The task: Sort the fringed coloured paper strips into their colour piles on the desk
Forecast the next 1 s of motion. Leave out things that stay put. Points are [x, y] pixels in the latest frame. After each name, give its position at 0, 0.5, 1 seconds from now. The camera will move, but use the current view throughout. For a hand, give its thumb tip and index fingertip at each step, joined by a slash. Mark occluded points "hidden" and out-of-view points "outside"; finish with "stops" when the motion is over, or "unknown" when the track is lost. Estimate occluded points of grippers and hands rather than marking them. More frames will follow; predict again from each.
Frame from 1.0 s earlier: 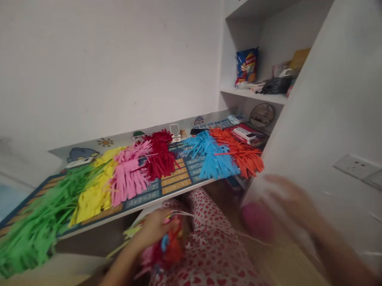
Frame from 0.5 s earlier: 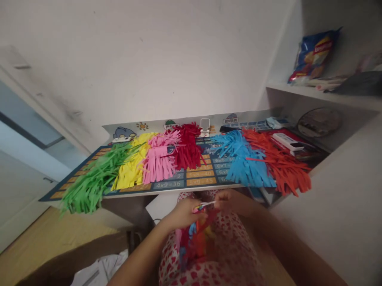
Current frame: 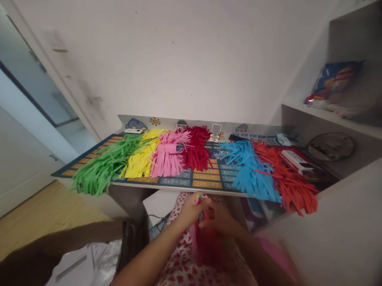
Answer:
multicoloured bundle of fringed paper strips: [204, 229] [207, 220] [206, 223]
left hand: [210, 200]/[208, 202] [213, 222]/[209, 190] [214, 229]/[214, 205]
right hand: [200, 223]/[199, 209] [206, 204]/[205, 205] [206, 203]/[204, 208]

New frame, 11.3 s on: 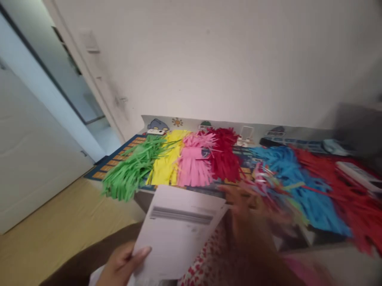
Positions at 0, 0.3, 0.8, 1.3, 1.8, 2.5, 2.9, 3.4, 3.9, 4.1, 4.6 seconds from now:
white printed packaging card: hidden [242, 218] [261, 224] [253, 244] [248, 236] [249, 243] [244, 241] [238, 244] [232, 242] [240, 242] [266, 257]
right hand: [224, 202]/[219, 188] [273, 202]/[265, 198] [333, 233]/[324, 224] [260, 228]/[257, 231] [258, 225]/[251, 222] [255, 230]/[252, 226] [248, 231]/[240, 230] [235, 223]/[236, 226] [230, 226]/[229, 228] [259, 239]/[252, 239] [287, 245]/[275, 225]

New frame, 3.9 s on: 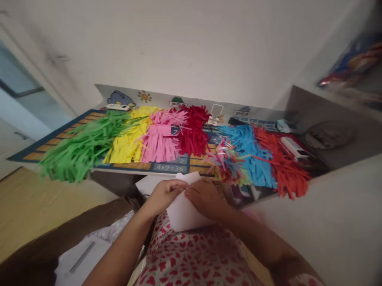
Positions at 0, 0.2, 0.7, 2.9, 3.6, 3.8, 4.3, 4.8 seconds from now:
white printed packaging card: [186, 207] [191, 205] [206, 212] [211, 209] [209, 210] [210, 212] [215, 205] [208, 205]
left hand: [186, 188]/[189, 188] [192, 193]/[194, 192] [198, 226]/[203, 234] unknown
right hand: [187, 194]/[186, 196] [205, 200]/[201, 201] [231, 203]/[227, 190] [208, 218]/[203, 200] [232, 231]/[224, 222] [233, 229]/[229, 228] [230, 210]/[229, 210] [228, 207]/[224, 190]

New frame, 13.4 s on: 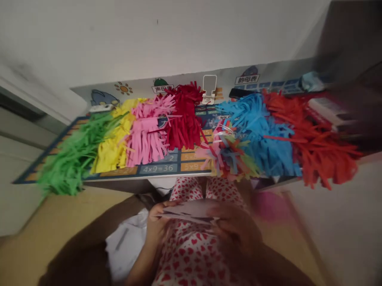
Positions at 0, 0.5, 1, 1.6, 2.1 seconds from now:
white printed packaging card: [191, 212] [207, 219] [215, 220] [204, 224] [226, 251]
right hand: [218, 226]/[217, 231] [216, 242]/[214, 238] [236, 245]/[229, 239] [246, 227]/[235, 222] [271, 243]/[263, 242]

